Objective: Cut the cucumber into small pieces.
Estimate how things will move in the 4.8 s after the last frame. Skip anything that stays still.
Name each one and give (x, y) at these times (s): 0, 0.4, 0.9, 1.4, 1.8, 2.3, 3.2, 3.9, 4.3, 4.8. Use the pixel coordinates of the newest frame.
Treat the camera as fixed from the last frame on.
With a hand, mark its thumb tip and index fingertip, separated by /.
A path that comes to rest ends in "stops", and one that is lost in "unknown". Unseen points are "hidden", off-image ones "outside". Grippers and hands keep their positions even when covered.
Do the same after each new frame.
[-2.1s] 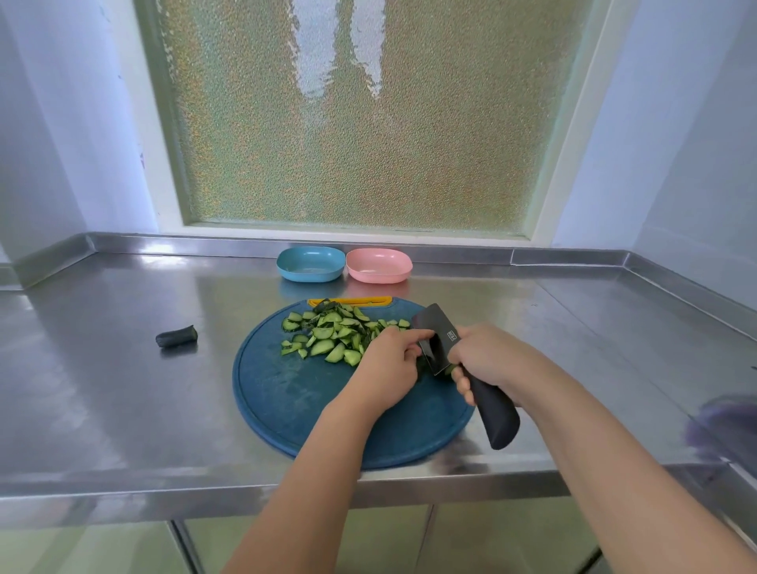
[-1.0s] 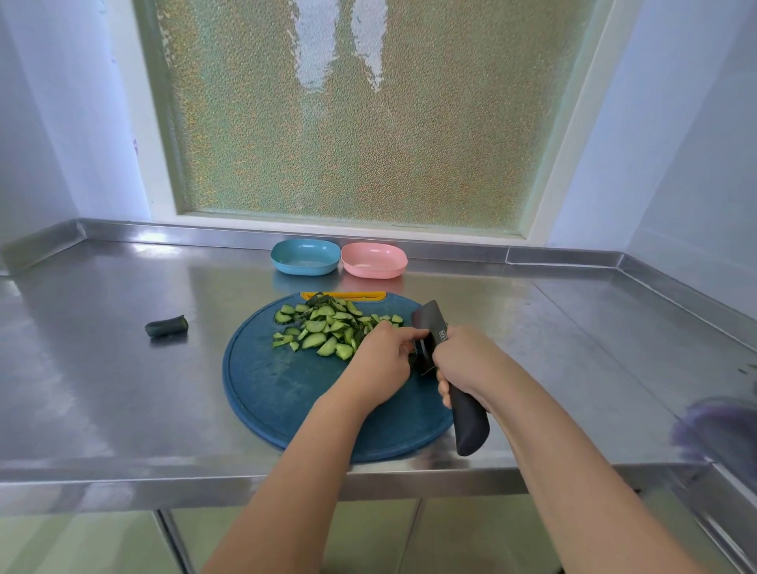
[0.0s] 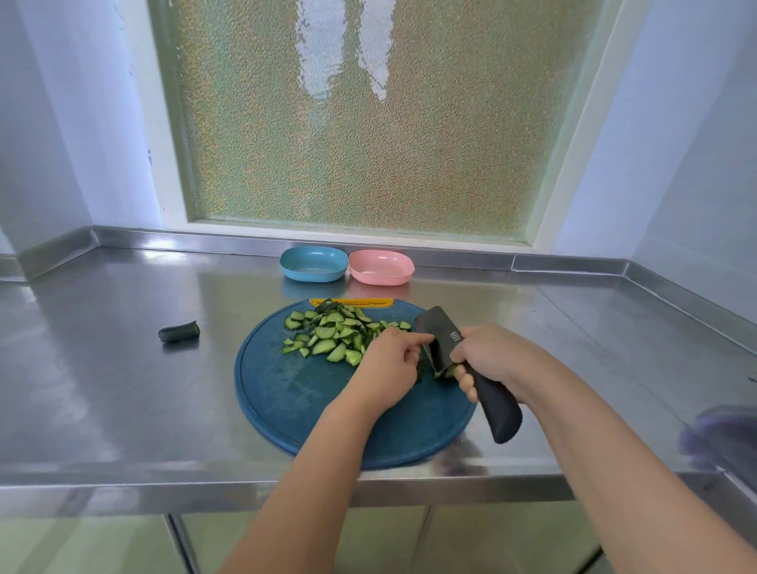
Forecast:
black kitchen knife: (460, 360) (456, 362) (450, 364) (446, 369) (453, 373) (458, 377) (450, 372) (455, 379) stops
left hand: (407, 347)/(435, 329) (413, 343)/(431, 327) (411, 346)/(429, 328) (413, 347)/(430, 336) (412, 383)/(434, 339) (426, 374)/(431, 333) (423, 373)/(441, 338) stops
right hand: (455, 360)/(445, 362) (452, 363)/(440, 365) (447, 369)/(437, 374) (449, 372)/(438, 338) (460, 374)/(440, 359) (465, 374)/(444, 349) (457, 376)/(455, 328) (461, 375)/(451, 344) (460, 371)/(460, 328) (457, 376)/(451, 348)

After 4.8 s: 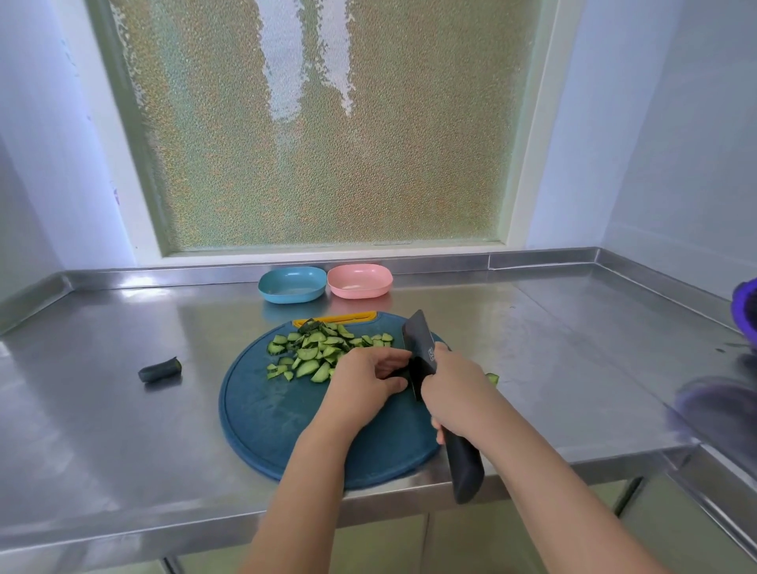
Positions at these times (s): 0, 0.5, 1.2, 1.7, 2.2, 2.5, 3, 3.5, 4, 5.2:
black kitchen knife: (434, 383) (418, 376) (432, 384) (429, 385) (424, 383) (417, 387) (426, 388) (414, 380) (416, 384) (416, 386)
left hand: (402, 383)/(409, 351) (398, 378)/(415, 348) (398, 371)/(403, 343) (398, 369)/(406, 340) (397, 370)/(408, 347) (399, 372)/(407, 353) (397, 374)/(402, 348) (404, 368)/(409, 353) (386, 373)/(400, 365) (391, 372)/(404, 357)
right hand: (437, 382)/(429, 355) (415, 374)/(427, 344) (435, 378)/(435, 334) (430, 378)/(432, 337) (428, 384)/(430, 345) (415, 394)/(423, 360) (430, 383)/(424, 353) (411, 388)/(429, 336) (416, 393)/(426, 352) (413, 390)/(432, 339)

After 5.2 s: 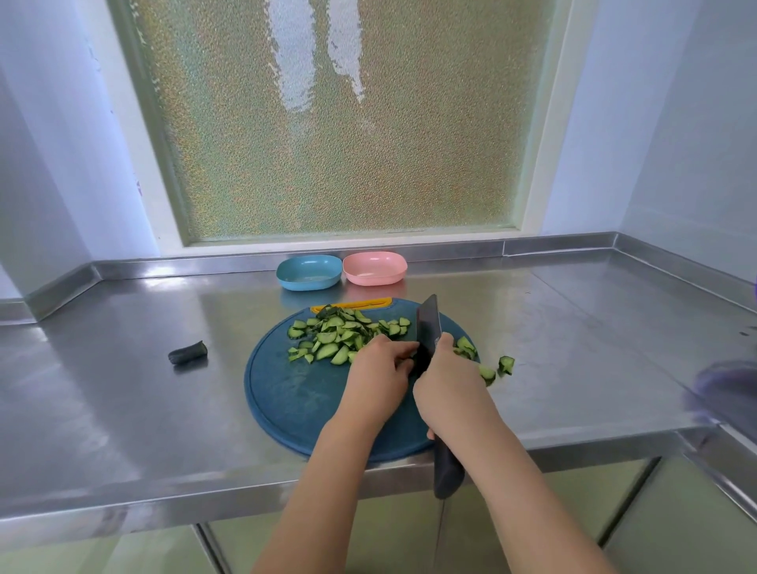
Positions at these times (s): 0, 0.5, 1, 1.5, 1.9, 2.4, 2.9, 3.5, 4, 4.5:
right hand: (431, 371)/(448, 322) (429, 365)/(445, 325) (440, 378)/(443, 347) (442, 367)/(444, 330) (436, 373)/(448, 326) (433, 374)/(444, 333) (418, 362)/(437, 334) (441, 368)/(452, 327) (434, 374)/(444, 328) (422, 378)/(438, 338)

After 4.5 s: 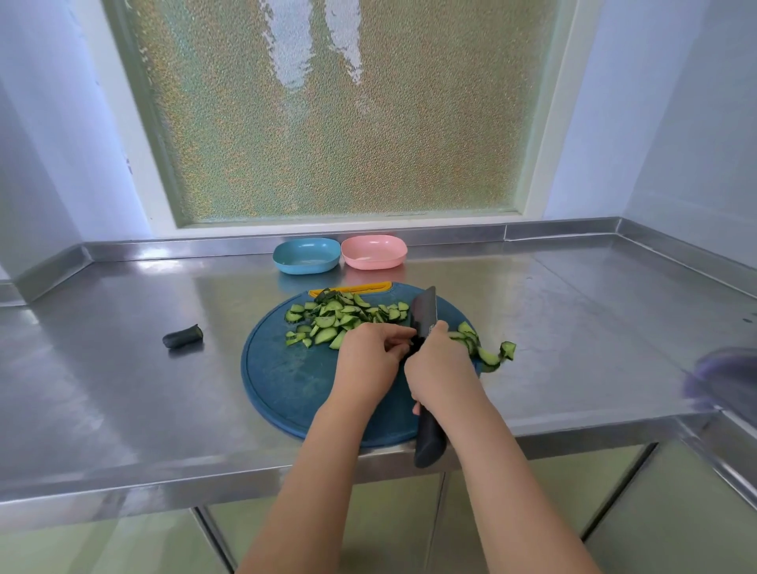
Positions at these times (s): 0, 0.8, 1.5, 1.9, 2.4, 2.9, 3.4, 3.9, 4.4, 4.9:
black kitchen knife: (425, 353) (435, 361) (425, 355) (428, 354) (443, 364) (438, 351) (412, 379) (406, 375) (403, 377) (393, 380)
left hand: (402, 342)/(414, 324) (405, 344)/(412, 325) (407, 343)/(413, 327) (406, 345)/(413, 327) (402, 373)/(407, 345) (391, 389)/(384, 362) (387, 422)/(391, 400) (396, 450)/(387, 404) stops
right hand: (423, 363)/(439, 323) (437, 360)/(437, 331) (422, 360)/(442, 318) (421, 363)/(444, 328) (448, 358)/(439, 341) (445, 352)/(434, 345) (416, 375)/(426, 378) (412, 371)/(418, 376) (401, 372)/(431, 380) (388, 373)/(417, 379)

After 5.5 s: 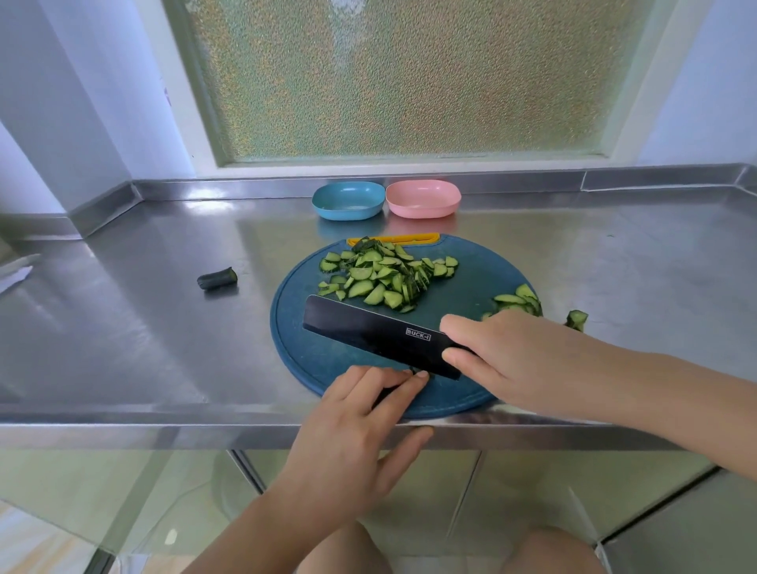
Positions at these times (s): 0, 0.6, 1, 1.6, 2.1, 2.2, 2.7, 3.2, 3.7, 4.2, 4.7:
black kitchen knife: (440, 353) (444, 345) (443, 354) (432, 357) (456, 327) (472, 328) (471, 308) (512, 277) (601, 219) (634, 248) (616, 260)
dark green cucumber piece: (400, 382) (397, 386) (395, 387) (395, 386) (428, 319) (434, 321) hidden hidden hidden hidden hidden
left hand: (431, 422)/(421, 372) (426, 419)/(417, 370) (427, 421)/(417, 370) (429, 421)/(421, 369) (432, 423)/(417, 365) (429, 412)/(410, 348) (493, 366)/(462, 272) (453, 341)/(427, 271) (414, 319)/(379, 264) (536, 327)/(540, 278) (520, 296)/(519, 291)
right hand: (438, 346)/(472, 356) (444, 340)/(481, 354) (445, 345)/(479, 358) (432, 352)/(458, 353) (465, 338)/(476, 322) (486, 334)/(496, 313) (478, 310)/(490, 279) (512, 288)/(541, 247) (611, 236)/(665, 209) (618, 261)/(658, 245) (598, 265)/(631, 254)

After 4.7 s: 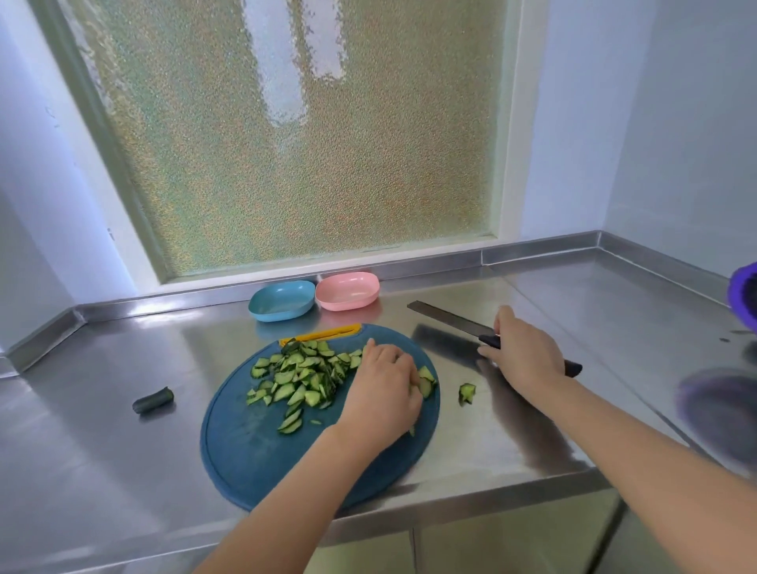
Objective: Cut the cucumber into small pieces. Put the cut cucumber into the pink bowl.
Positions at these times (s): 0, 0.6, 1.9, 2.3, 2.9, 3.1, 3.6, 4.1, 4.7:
black kitchen knife: (487, 336) (478, 311) (471, 327) stops
pink bowl: (348, 290) (348, 290) (381, 288) (412, 312) (410, 315) (406, 318) (422, 308) (415, 345) (389, 393)
round blue cutting board: (321, 414) (321, 414) (321, 414) (321, 414) (321, 414) (320, 414) (307, 399) (241, 339) (285, 333)
pile of cucumber slices: (303, 378) (303, 378) (303, 378) (303, 378) (303, 378) (308, 379) (297, 362) (235, 302) (279, 295)
left hand: (413, 380)/(414, 374) (335, 317)/(338, 306) (347, 322)/(363, 312) (349, 347)/(340, 297) (227, 390)/(218, 404) (211, 401)/(214, 410) (196, 383)/(226, 388) (108, 327)/(139, 334) (151, 308)/(179, 315)
right hand: (479, 340)/(500, 329) (472, 325)/(495, 321) (432, 279)/(419, 313) (457, 322)/(452, 337) (436, 341)/(435, 345) (438, 341)/(434, 346) (458, 333)/(448, 333) (456, 330)/(460, 335) (379, 288)/(368, 292)

